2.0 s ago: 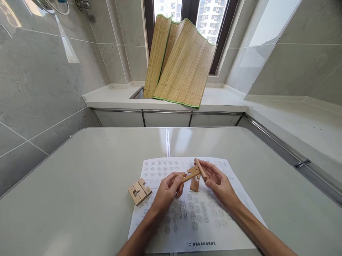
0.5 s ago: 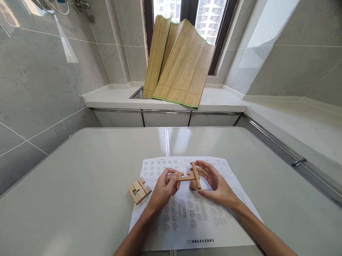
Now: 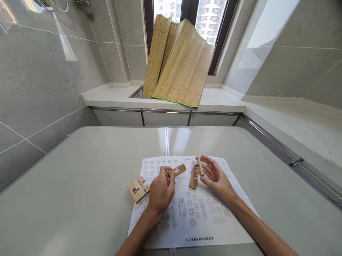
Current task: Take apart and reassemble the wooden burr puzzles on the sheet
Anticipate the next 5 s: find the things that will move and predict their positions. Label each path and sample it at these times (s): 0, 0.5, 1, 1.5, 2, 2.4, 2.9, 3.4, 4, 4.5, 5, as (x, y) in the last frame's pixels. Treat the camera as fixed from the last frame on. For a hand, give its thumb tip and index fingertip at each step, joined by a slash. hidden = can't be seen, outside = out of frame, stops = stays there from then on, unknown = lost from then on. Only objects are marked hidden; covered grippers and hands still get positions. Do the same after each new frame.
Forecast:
dark notched wooden slat: (177, 171) (182, 176) (183, 173) (183, 173) (183, 173) (183, 173) (183, 173) (183, 173) (183, 173) (183, 173) (188, 180)
dark slotted wooden slat: (200, 167) (197, 167) (195, 169) (204, 168) (200, 177) (200, 178) (192, 186) (194, 187) (190, 180) (170, 162) (173, 164)
dark notched wooden slat marked 3: (193, 179) (193, 179) (191, 187) (196, 177) (193, 179) (192, 178) (198, 182) (201, 180) (199, 171) (175, 156) (177, 157)
left hand: (175, 172)/(174, 173) (180, 178)/(176, 181) (193, 194)/(188, 189) (188, 178)/(188, 191) (186, 176)/(181, 187) (185, 176)/(181, 188) (193, 181)/(198, 189) (194, 184)/(191, 197) (189, 179)/(187, 191) (172, 165)/(178, 168) (176, 167)/(181, 172)
right hand: (200, 177)/(201, 157) (196, 176)/(200, 159) (196, 179)/(198, 160) (212, 176)/(200, 158) (205, 192)/(195, 163) (204, 195)/(196, 164) (198, 207)/(189, 168) (199, 210)/(192, 166) (198, 205)/(192, 164) (187, 193)/(180, 174) (190, 186)/(186, 178)

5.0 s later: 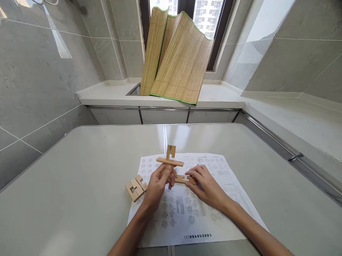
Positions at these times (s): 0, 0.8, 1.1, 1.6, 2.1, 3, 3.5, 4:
dark notched wooden slat: (183, 179) (190, 177) (193, 169) (202, 171) (201, 169) (192, 174) (184, 186) (188, 185)
dark slotted wooden slat: (170, 162) (172, 164) (172, 164) (174, 165) (175, 166) (178, 173) (193, 183) (197, 183)
dark notched wooden slat marked 3: (170, 156) (173, 156) (173, 157) (174, 157) (175, 158) (183, 164) (186, 174) (192, 175)
left hand: (173, 165)/(178, 170) (176, 167)/(181, 173) (176, 167)/(181, 172) (176, 167)/(181, 172) (179, 170)/(184, 174) (188, 178)/(193, 188) (196, 189)/(191, 211) (202, 195)/(203, 206)
right hand: (188, 183)/(184, 176) (190, 178)/(193, 181) (192, 173)/(197, 172) (201, 164)/(200, 170) (205, 166)/(201, 168) (200, 171)/(194, 176) (192, 177)/(192, 185) (197, 174)/(196, 182)

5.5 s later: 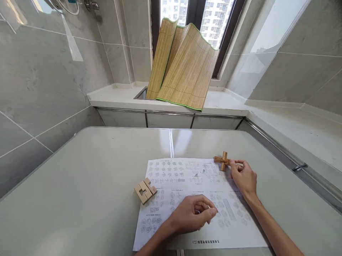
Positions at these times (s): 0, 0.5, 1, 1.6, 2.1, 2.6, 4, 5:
light notched wooden block: (151, 186) (149, 186) (156, 186) (191, 184) (196, 174) (190, 183) stops
light notched wooden block: (141, 194) (142, 195) (147, 193) (182, 186) (181, 180) (187, 185) (190, 188) (189, 188)
light notched wooden block: (146, 190) (147, 190) (157, 186) (198, 176) (210, 168) stops
left hand: (216, 212)/(215, 216) (155, 192)/(147, 177) (160, 191)/(151, 174) (192, 199)/(189, 170) (191, 189)/(184, 169) (198, 197)/(190, 173) (198, 201)/(191, 175) (198, 202)/(191, 175)
right hand: (230, 160)/(232, 165) (206, 180)/(204, 182) (201, 183)/(199, 185) (196, 189)/(195, 184) (200, 181)/(197, 175) (198, 184)/(190, 181) (197, 183)/(192, 181) (196, 182)/(192, 181)

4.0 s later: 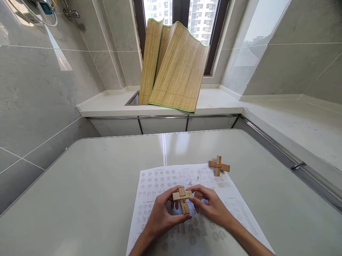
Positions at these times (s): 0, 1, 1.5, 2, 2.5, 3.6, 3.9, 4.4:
light notched wooden block: (182, 195) (182, 195) (172, 185) (172, 185) (172, 186) (178, 191) (181, 195) (182, 197)
light notched wooden block: (183, 201) (183, 201) (174, 190) (174, 190) (174, 191) (179, 197) (182, 200) (184, 202)
light notched wooden block: (186, 208) (186, 208) (183, 198) (185, 196) (192, 188) (187, 196) (185, 200) (186, 201)
left hand: (191, 218)/(184, 187) (191, 218)/(184, 187) (181, 198)/(173, 179) (182, 199)/(173, 179) (182, 200)/(174, 180) (185, 208)/(179, 184) (185, 212)/(182, 187) (187, 212)/(187, 190)
right hand: (190, 197)/(186, 193) (189, 196)/(186, 193) (185, 208)/(182, 197) (187, 201)/(189, 201) (190, 192)/(188, 184) (190, 199)/(187, 194) (190, 202)/(186, 197) (189, 204)/(185, 201)

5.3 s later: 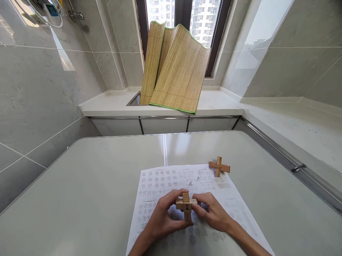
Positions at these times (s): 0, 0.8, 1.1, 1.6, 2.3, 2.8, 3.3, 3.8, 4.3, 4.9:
light notched wooden block: (185, 203) (185, 205) (185, 205) (190, 187) (203, 168) stops
light notched wooden block: (186, 207) (188, 208) (187, 208) (191, 190) (203, 168) stops
light notched wooden block: (186, 205) (188, 208) (188, 208) (192, 186) (203, 168) stops
left hand: (193, 225)/(190, 194) (191, 223)/(191, 195) (192, 223)/(191, 195) (187, 212)/(180, 181) (180, 195)/(178, 187) (178, 191)/(178, 196) stops
right hand: (190, 204)/(202, 212) (190, 204)/(192, 216) (190, 204)/(194, 217) (196, 186)/(197, 203) (205, 167)/(205, 178) (196, 180)/(198, 190) (207, 173)/(207, 182) (228, 164)/(230, 165) (225, 164)/(226, 166) (230, 164)/(230, 167)

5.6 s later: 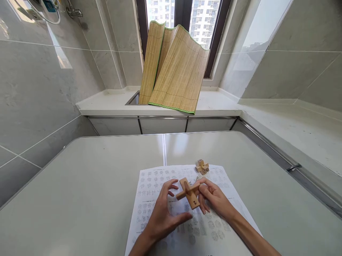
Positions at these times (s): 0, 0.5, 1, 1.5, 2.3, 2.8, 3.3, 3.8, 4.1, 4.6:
dark notched wooden slat: (188, 189) (179, 195) (180, 202) (183, 207) (186, 200) (185, 198) (183, 199) (157, 178) (153, 181) (150, 181)
dark slotted wooden slat: (190, 194) (181, 198) (183, 204) (184, 207) (186, 205) (184, 204) (183, 187) (187, 181) (184, 187) (182, 199)
dark notched wooden slat marked 3: (189, 191) (179, 198) (184, 200) (183, 204) (182, 203) (183, 201) (186, 189) (189, 181) (186, 186) (186, 197)
left hand: (191, 215)/(179, 182) (187, 213)/(176, 181) (192, 223)/(180, 186) (193, 224)/(177, 179) (194, 230)/(185, 185) (189, 224)/(183, 184) (188, 209)/(187, 198) (161, 180)/(160, 177) (156, 179)/(156, 180) (152, 178)/(150, 178)
right hand: (199, 185)/(193, 189) (190, 195)/(187, 191) (190, 197)/(185, 201) (188, 199)/(192, 210) (190, 198)/(199, 213) (192, 196)/(194, 210) (194, 191)/(200, 207) (197, 182)/(201, 197) (195, 188)/(201, 205) (192, 197)/(201, 214)

